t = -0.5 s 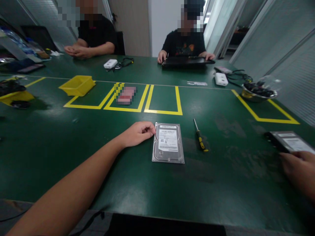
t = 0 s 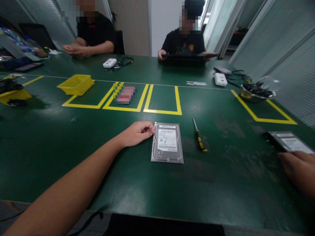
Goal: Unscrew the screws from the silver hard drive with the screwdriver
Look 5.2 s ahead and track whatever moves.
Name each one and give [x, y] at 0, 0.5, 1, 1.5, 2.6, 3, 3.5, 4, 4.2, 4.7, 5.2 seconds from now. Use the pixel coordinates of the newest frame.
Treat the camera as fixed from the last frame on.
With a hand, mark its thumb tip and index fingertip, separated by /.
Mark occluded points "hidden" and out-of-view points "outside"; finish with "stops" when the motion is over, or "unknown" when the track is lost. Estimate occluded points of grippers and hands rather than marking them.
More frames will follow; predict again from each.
left hand: [153, 134]/[154, 134] [154, 134]/[154, 135] [154, 134]/[154, 133] [154, 131]/[155, 131] [153, 131]/[154, 126] [153, 128]/[154, 128] [174, 144]/[178, 135] [185, 136]/[186, 134] [185, 145]/[186, 145] [182, 154]/[192, 150] [183, 151]/[188, 152]

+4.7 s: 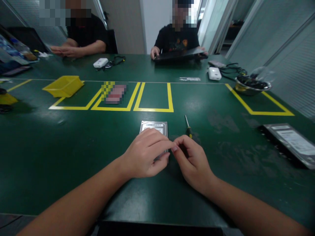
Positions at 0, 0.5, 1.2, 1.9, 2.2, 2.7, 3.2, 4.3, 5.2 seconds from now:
tiny screw: [173, 146] [170, 149] [165, 136] [163, 138] [163, 135] [163, 136] hidden hidden hidden
left hand: [166, 153]/[176, 148] [166, 151]/[170, 151] [158, 141]/[164, 136] [160, 140]/[160, 141] [161, 136]/[159, 138] [159, 137]/[162, 138] [160, 139]/[163, 138] [163, 143]/[165, 144] [166, 146]/[166, 147]
right hand: [173, 146]/[173, 151] [171, 148]/[172, 154] [170, 160]/[164, 136] [170, 156]/[164, 153] [165, 167]/[160, 166] [164, 169]/[160, 170] [163, 170]/[161, 170] [162, 170]/[156, 166] [162, 173]/[157, 168]

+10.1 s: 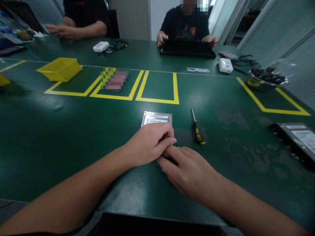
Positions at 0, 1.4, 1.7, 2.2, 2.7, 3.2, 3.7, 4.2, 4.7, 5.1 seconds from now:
left hand: [174, 140]/[171, 142] [174, 140]/[171, 141] [174, 140]/[171, 142] [174, 141]/[172, 142] [174, 140]/[172, 142] [173, 140]/[172, 142] [173, 137]/[170, 140] [175, 133]/[166, 144] [173, 138]/[171, 141] [171, 138]/[171, 140]

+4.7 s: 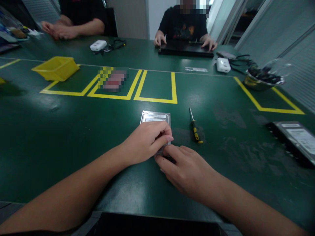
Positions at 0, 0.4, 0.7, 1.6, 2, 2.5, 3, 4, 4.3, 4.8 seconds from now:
left hand: [170, 137]/[169, 140] [169, 138]/[169, 140] [169, 138]/[170, 140] [169, 140]/[170, 141] [169, 143]/[170, 144] [170, 139]/[170, 142] [165, 136]/[171, 138] [165, 134]/[171, 136] [164, 134]/[170, 136] [173, 141]/[174, 138]
right hand: [164, 167]/[156, 159] [164, 167]/[156, 159] [164, 166]/[156, 158] [165, 167]/[156, 158] [164, 170]/[157, 162] [165, 168]/[158, 161] [187, 145]/[187, 147] [195, 147]/[194, 152] [196, 146]/[195, 152] [178, 141]/[177, 145]

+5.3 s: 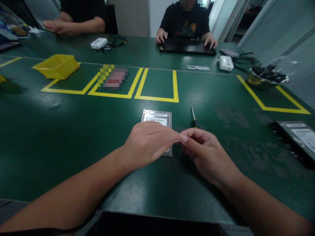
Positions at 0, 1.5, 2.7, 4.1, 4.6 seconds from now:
left hand: [174, 141]/[182, 140] [170, 128]/[171, 132] [169, 132]/[172, 133] [165, 134]/[163, 135] [165, 135]/[163, 136]
right hand: [180, 137]/[178, 140] [170, 159]/[164, 155] [171, 160]/[164, 155] [190, 134]/[193, 133] [194, 133]/[198, 129]

